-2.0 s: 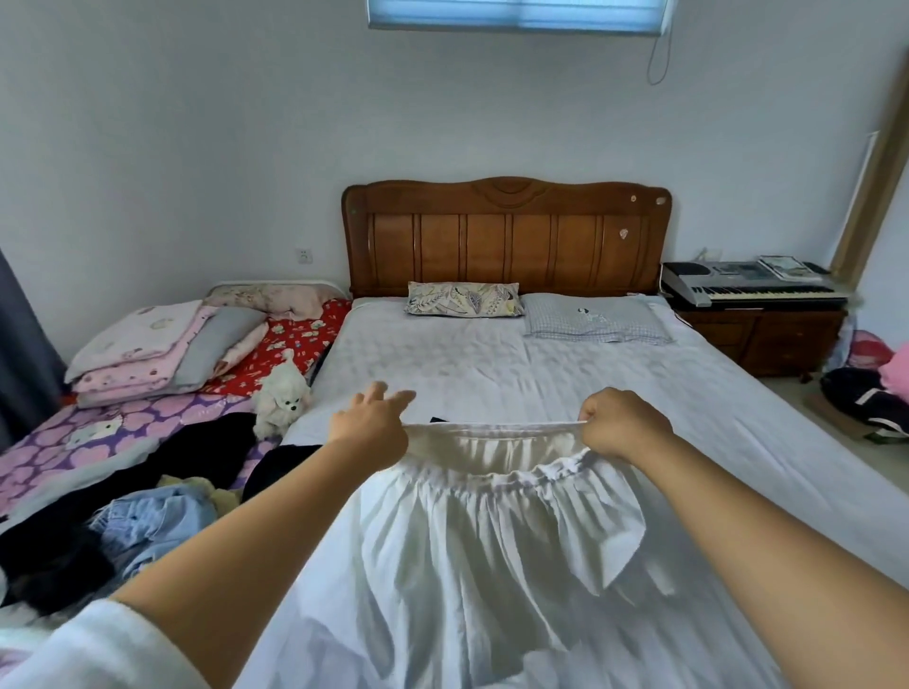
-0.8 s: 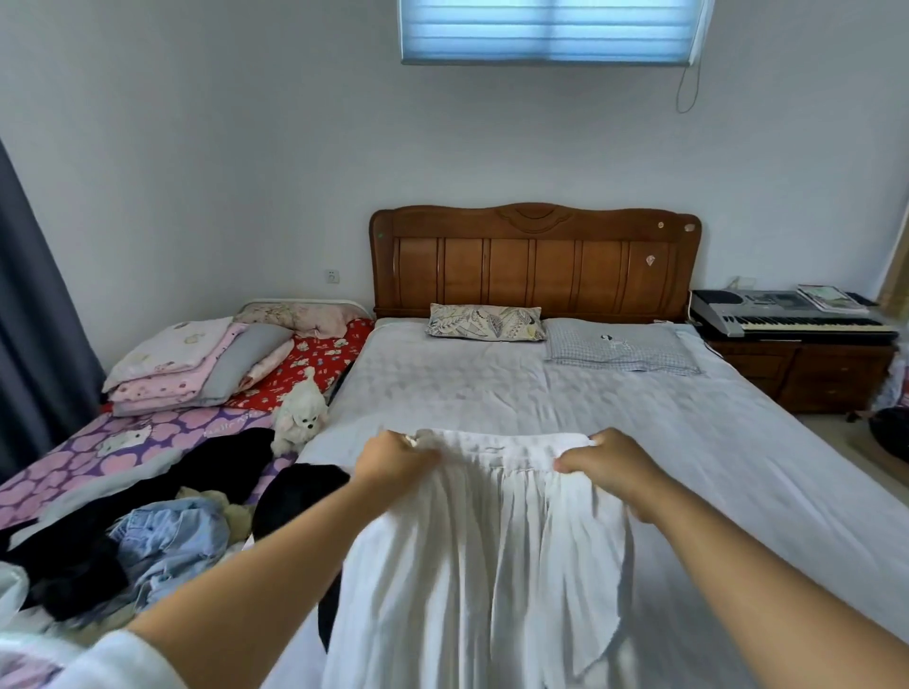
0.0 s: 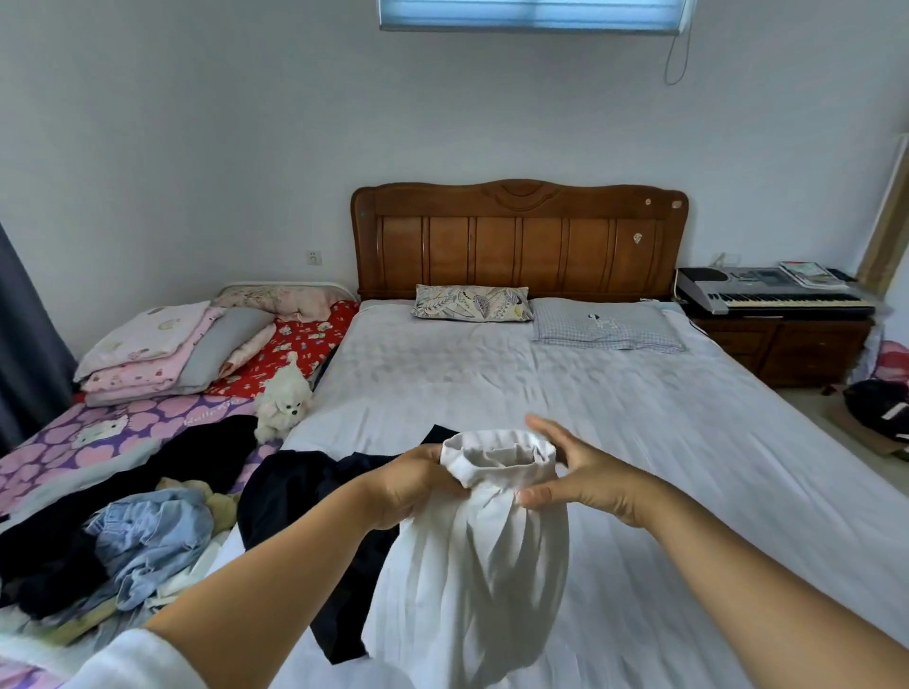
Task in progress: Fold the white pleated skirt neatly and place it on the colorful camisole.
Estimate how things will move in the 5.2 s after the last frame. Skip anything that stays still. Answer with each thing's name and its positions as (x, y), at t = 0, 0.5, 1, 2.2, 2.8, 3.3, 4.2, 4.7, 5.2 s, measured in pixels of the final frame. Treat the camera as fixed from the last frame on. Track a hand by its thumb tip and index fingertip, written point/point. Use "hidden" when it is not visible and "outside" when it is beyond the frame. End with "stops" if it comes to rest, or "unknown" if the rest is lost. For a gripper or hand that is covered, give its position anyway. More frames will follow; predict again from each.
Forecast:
white pleated skirt: (476, 565) (472, 459) (504, 602) outside (521, 652) (517, 669) (583, 644) outside outside
left hand: (471, 495)/(496, 476) (456, 431)/(470, 423) (460, 682)/(484, 678) outside (467, 663)/(462, 681) outside/(499, 666) outside/(559, 643) outside outside
right hand: (512, 505)/(512, 426) (520, 450)/(527, 440) outside outside (565, 643)/(568, 651) outside/(531, 675) outside/(638, 641) outside outside

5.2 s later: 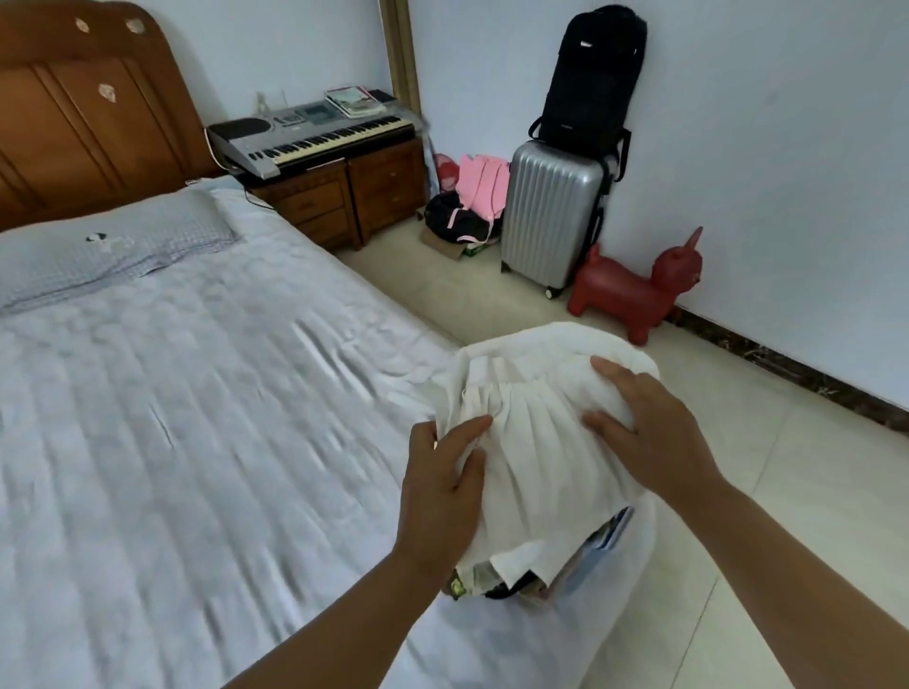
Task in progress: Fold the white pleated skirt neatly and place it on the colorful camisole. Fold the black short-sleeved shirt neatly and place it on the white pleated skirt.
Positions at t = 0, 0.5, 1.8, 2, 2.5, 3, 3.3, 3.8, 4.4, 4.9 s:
white pleated skirt: (540, 433) (557, 414) outside hidden hidden hidden hidden hidden hidden hidden
left hand: (477, 448)/(490, 414) (531, 477)/(507, 440) outside unknown
right hand: (584, 413)/(593, 359) (569, 411)/(580, 375) outside unknown

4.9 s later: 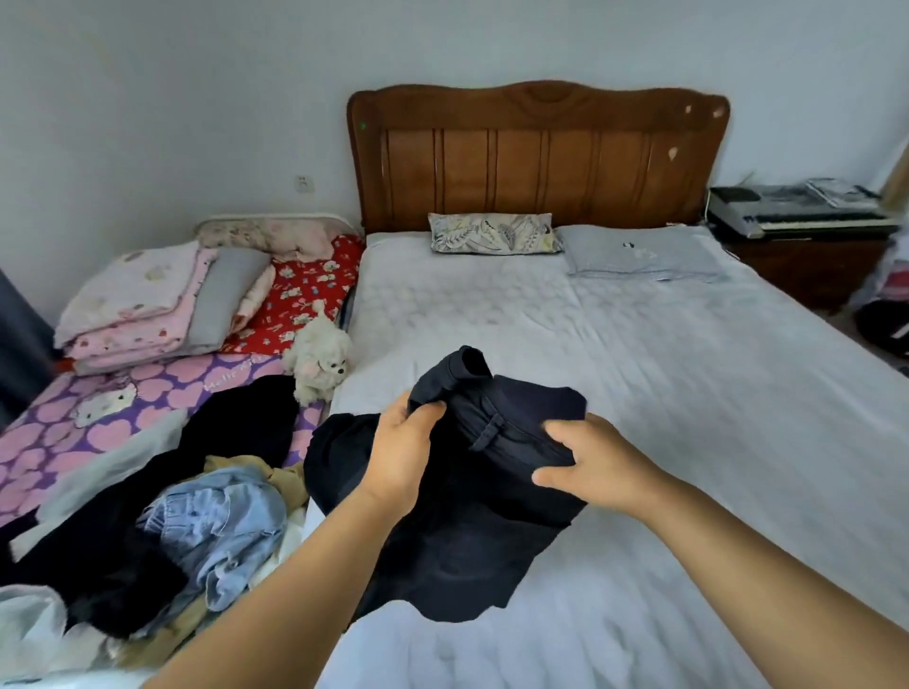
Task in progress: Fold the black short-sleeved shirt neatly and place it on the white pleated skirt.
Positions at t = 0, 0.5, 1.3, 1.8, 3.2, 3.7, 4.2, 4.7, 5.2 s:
black buttoned garment with pockets: (469, 497) (547, 524) (521, 504) (545, 548) (517, 657) (517, 657) (523, 658) (531, 669) (529, 661)
left hand: (445, 404)/(465, 394) (444, 455)/(450, 451) (437, 466)/(352, 463) (425, 510)/(408, 496) (466, 635)/(475, 654) (450, 673)/(423, 628) outside/(501, 653) outside outside
right hand: (531, 473)/(551, 467) (602, 402)/(630, 409) (640, 391)/(707, 371) (664, 453)/(708, 434) (622, 661)/(621, 673) (551, 664)/(568, 634) outside outside outside

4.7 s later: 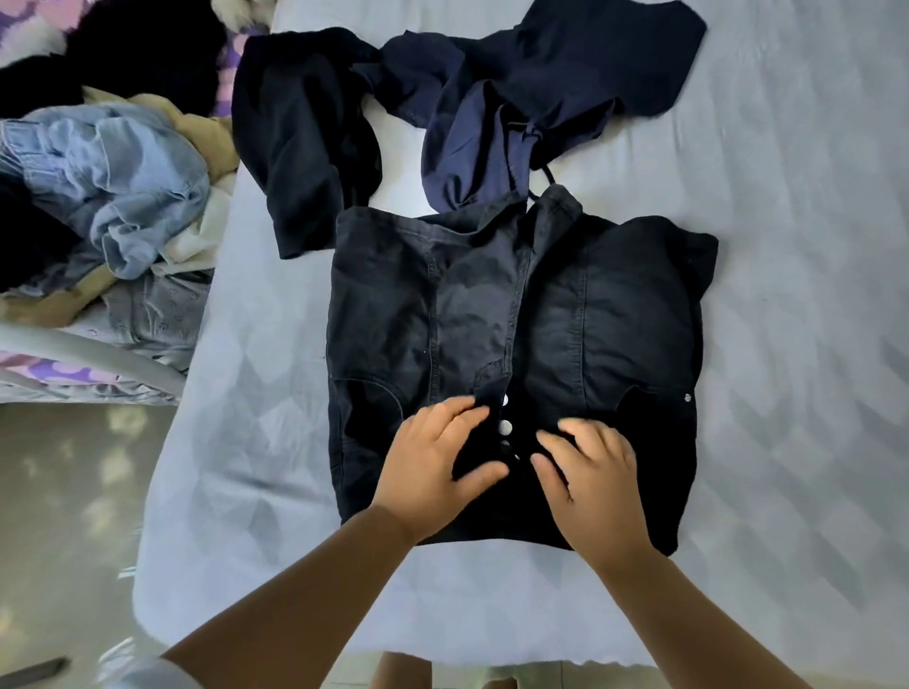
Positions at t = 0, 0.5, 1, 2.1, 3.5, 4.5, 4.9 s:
black buttoned garment with pockets: (517, 376) (515, 368) (515, 368) (500, 318) (591, 339) (608, 356) (582, 379)
left hand: (505, 464)/(486, 407) (501, 472)/(515, 427) (511, 459)/(484, 357) (458, 195)/(430, 222) (515, 192)/(517, 202) (665, 238)/(672, 209) (626, 325)/(625, 265)
right hand: (539, 452)/(545, 451) (512, 473)/(552, 421) (556, 429)/(583, 395) (518, 162)/(504, 177) (457, 286)/(553, 242) (668, 353)/(689, 332) (587, 372)/(611, 347)

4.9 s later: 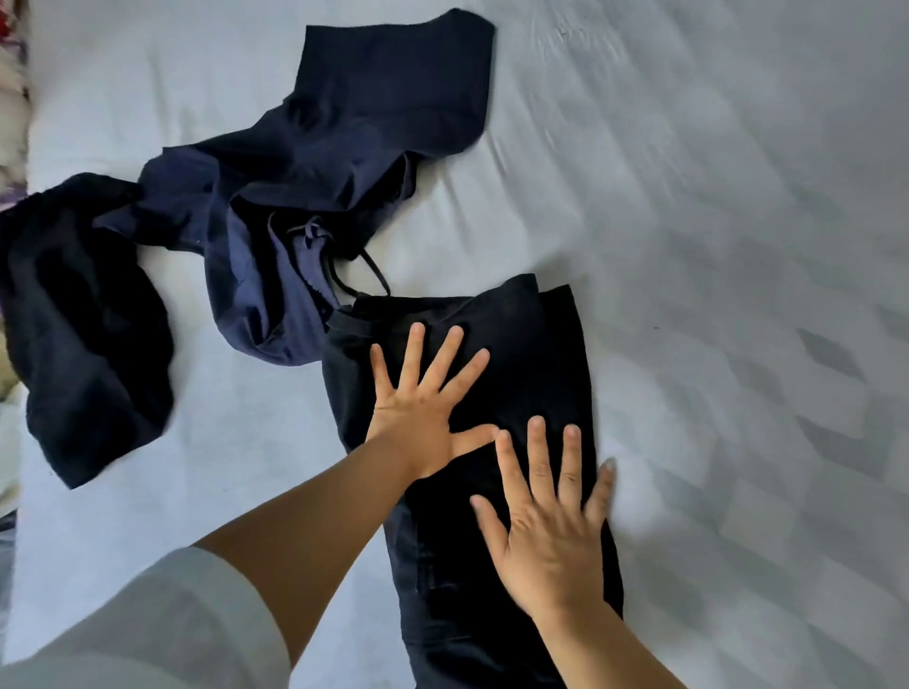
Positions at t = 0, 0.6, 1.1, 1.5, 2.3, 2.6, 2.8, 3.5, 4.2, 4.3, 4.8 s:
black buttoned garment with pockets: (476, 476) (476, 476) (476, 476) (484, 501) (461, 387) (453, 387) (453, 387) (580, 480) hidden hidden hidden
left hand: (500, 428)/(481, 347) (428, 483)/(365, 437) (430, 607)/(439, 535) (430, 684)/(442, 607) (373, 343)/(346, 324) (460, 399)/(408, 333) (437, 389)/(403, 332) (484, 418)/(414, 321) unknown
right hand: (477, 499)/(504, 443) (538, 480)/(564, 420) (573, 574)/(536, 529) (590, 648)/(550, 552) (523, 343)/(550, 343) (519, 351)/(592, 310) (520, 348)/(599, 320) (710, 458)/(743, 451) unknown

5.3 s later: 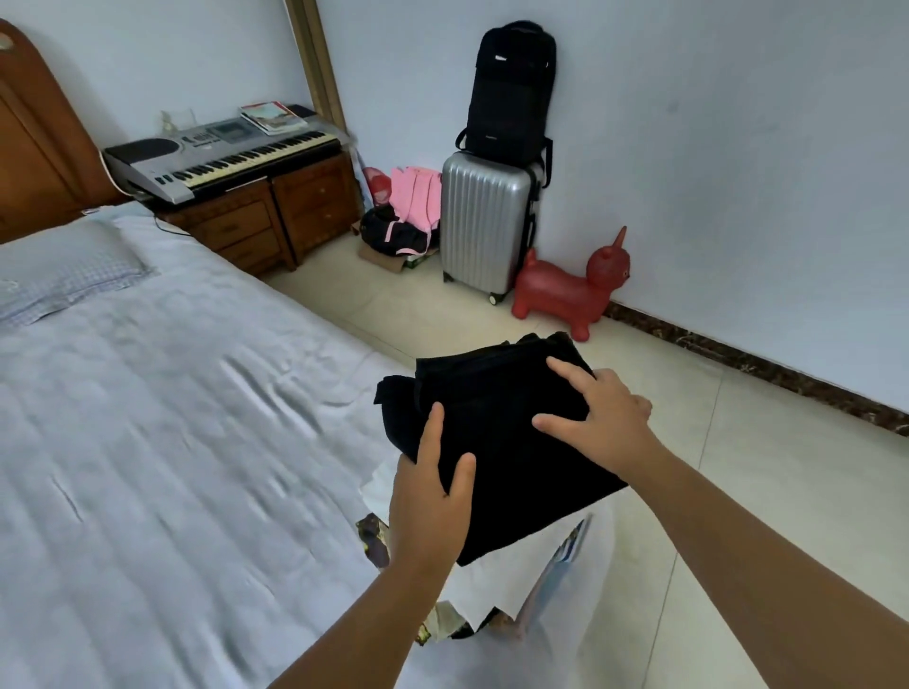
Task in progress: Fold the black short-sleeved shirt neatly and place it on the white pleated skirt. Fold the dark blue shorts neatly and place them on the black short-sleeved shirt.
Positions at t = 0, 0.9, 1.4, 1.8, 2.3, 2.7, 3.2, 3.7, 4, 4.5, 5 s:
left hand: (469, 448)/(438, 395) (528, 471)/(479, 452) (507, 449)/(470, 422) (465, 492)/(447, 475) outside unknown
right hand: (530, 409)/(543, 352) (520, 452)/(514, 408) (518, 414)/(513, 371) (516, 432)/(508, 403) outside unknown

